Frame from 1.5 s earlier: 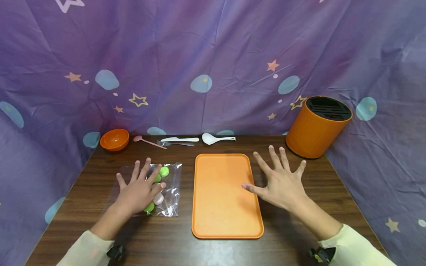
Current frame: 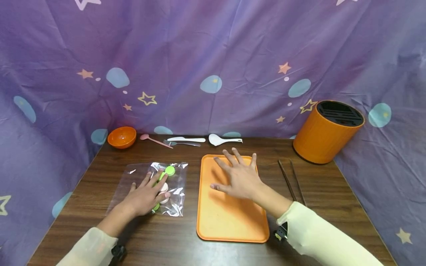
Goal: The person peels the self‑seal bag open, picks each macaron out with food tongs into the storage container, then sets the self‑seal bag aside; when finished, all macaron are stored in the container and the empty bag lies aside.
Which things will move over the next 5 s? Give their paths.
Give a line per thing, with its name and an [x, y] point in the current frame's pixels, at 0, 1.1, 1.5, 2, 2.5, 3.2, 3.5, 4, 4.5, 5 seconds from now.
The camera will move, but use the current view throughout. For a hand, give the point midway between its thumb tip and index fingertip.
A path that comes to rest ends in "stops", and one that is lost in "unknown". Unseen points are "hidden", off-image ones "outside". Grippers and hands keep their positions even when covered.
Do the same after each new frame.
right hand: [219, 169] [192, 161] [190, 164] [191, 164] [189, 169] [195, 170] [188, 176] [187, 177] [197, 176] [202, 176]

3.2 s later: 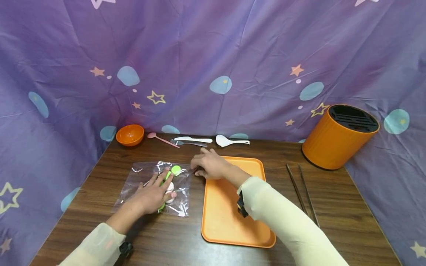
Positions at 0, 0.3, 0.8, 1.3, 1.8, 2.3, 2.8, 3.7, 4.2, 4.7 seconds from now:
right hand: [201, 171] [194, 177] [193, 177] [203, 176] [208, 177] [190, 193] [198, 194] [198, 205] [202, 216] [218, 208]

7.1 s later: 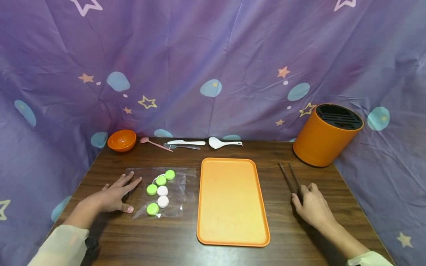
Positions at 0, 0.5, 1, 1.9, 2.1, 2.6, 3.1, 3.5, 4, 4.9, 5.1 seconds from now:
metal food tongs: [295, 189] [284, 178] [243, 185] [206, 182] [199, 178] [192, 177] [201, 180] [220, 180] [239, 177] stops
green macaron: [170, 174] [170, 174] [170, 174] [170, 174] [170, 174] [170, 174] [175, 175] [190, 175] [207, 170] stops
right hand: [301, 189] [293, 181] [258, 183] [219, 180] [214, 179] [208, 181] [214, 181] [228, 181] [243, 179] stops

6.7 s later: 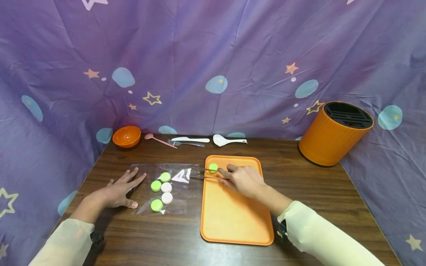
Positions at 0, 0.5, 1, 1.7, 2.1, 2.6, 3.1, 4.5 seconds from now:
metal food tongs: [214, 174] [203, 181] [197, 186] [191, 186] [195, 185] [212, 183] [235, 171] [249, 175]
white macaron: [166, 188] [166, 188] [166, 188] [164, 187] [168, 185] [184, 181] [208, 166] [223, 167]
right hand: [225, 174] [214, 182] [210, 187] [204, 187] [208, 186] [223, 184] [247, 175] [259, 179]

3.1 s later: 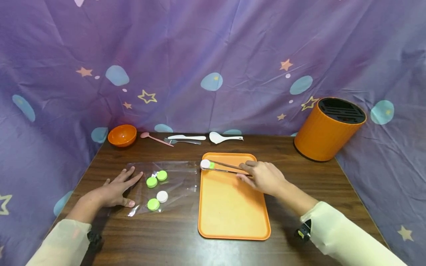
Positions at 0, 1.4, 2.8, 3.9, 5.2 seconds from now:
metal food tongs: [232, 168] [245, 172] [210, 190] [189, 194] [229, 175]
white macaron: [205, 164] [220, 165] stops
white macaron: [162, 197] [162, 197] [162, 197] [162, 196] [202, 170]
right hand: [244, 172] [255, 176] [223, 190] [201, 194] [239, 177]

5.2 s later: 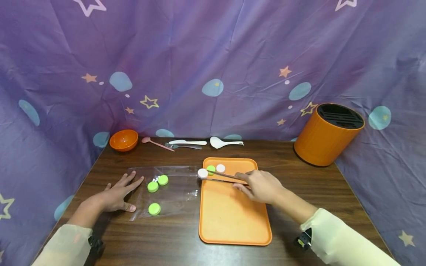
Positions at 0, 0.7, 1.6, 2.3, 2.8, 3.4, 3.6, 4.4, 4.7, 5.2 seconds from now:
metal food tongs: [230, 179] [255, 175] [255, 177] [235, 180] [210, 194] [195, 199] [201, 195] [208, 194] [198, 198] [192, 199]
white macaron: [202, 174] [230, 167] stops
right hand: [239, 181] [264, 177] [263, 180] [247, 181] [223, 192] [211, 199] [215, 195] [221, 195] [213, 198] [207, 198]

